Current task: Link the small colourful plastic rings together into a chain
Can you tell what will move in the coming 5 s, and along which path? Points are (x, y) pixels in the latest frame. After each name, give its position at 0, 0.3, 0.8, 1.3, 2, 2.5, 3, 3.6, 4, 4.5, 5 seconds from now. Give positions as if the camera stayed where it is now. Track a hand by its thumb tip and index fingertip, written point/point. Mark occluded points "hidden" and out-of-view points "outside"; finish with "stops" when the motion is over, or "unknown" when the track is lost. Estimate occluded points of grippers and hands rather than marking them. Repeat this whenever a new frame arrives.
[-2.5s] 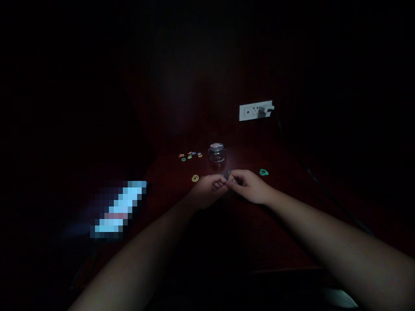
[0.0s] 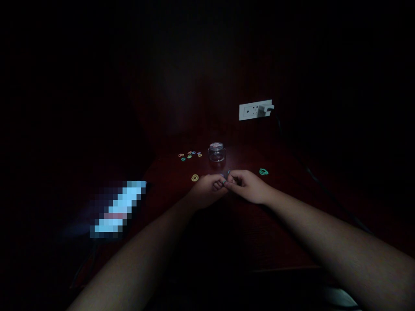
small green ring: (224, 184) (224, 185) (224, 185) (224, 185) (224, 185) (224, 184) (225, 180) (225, 178) (226, 179) (227, 180) (259, 163)
left hand: (230, 190)/(227, 191) (230, 190)/(227, 192) (230, 191)/(227, 192) (230, 191)/(227, 192) (230, 191)/(227, 192) (229, 190)/(229, 191) (226, 183)/(225, 181) (225, 182)/(224, 180) (225, 182)/(223, 179) (226, 182)/(226, 181) (222, 178)/(222, 178)
right hand: (225, 185)/(232, 188) (225, 186)/(233, 188) (225, 185)/(233, 189) (225, 186)/(232, 189) (226, 185)/(232, 189) (225, 185)/(231, 187) (229, 182)/(232, 183) (229, 182)/(230, 181) (229, 183)/(231, 184) (232, 181)/(234, 183) (262, 165)/(263, 167)

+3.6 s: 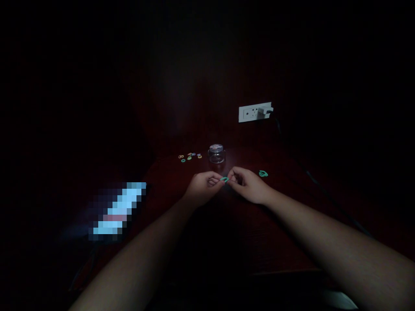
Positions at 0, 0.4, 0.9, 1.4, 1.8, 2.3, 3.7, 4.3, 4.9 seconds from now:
small green ring: (225, 180) (226, 180) (227, 181) (258, 165) (263, 167) (263, 172) hidden hidden hidden
small green ring: (183, 161) (183, 161) (183, 161) (183, 161) (183, 161) (183, 161) (183, 161) (183, 165) (233, 178)
left hand: (225, 184)/(224, 182) (225, 184)/(223, 181) (226, 184)/(226, 183) (221, 179)/(222, 180) (217, 176)/(217, 176) (214, 174)/(214, 174) (185, 164)/(183, 161) (182, 166)/(181, 167) (228, 179)/(229, 177)
right hand: (228, 183)/(230, 183) (229, 185)/(231, 186) (232, 183)/(233, 184) (262, 167)/(263, 168) (268, 170)/(267, 170) (269, 169)/(268, 170) (229, 198)/(232, 200) (228, 194)/(232, 197) (225, 189)/(228, 191)

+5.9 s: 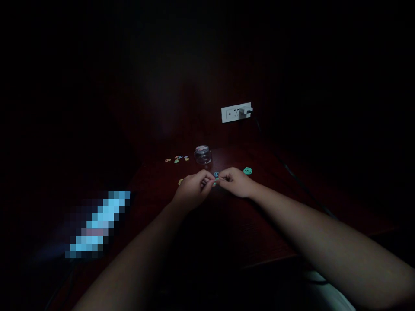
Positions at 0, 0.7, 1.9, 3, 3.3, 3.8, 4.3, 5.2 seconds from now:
right hand: (216, 182)/(227, 187) (214, 184)/(221, 187) (216, 188)/(218, 188) (214, 185)/(214, 186) (214, 184)/(219, 185) stops

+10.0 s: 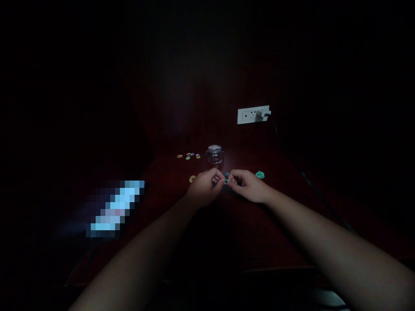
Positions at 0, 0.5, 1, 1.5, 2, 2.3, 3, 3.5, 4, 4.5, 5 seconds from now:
left hand: (224, 181)/(224, 182) (224, 181)/(224, 181) (224, 180)/(224, 180) (224, 182)/(224, 180) (225, 184)/(226, 183) (225, 184)/(228, 183) (224, 183)/(225, 182) (225, 183)/(225, 182) (227, 188)/(229, 182) (228, 188)/(232, 181) (230, 189)/(233, 181)

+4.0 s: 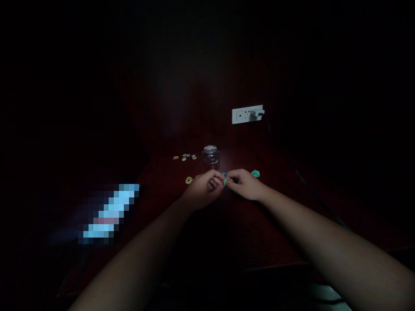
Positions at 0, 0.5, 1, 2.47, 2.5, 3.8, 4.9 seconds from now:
right hand: (223, 183)/(232, 188) (223, 183)/(230, 188) (223, 184)/(228, 189) (224, 186)/(226, 186) (224, 186)/(226, 186) (224, 184)/(224, 184) (223, 185)/(223, 184)

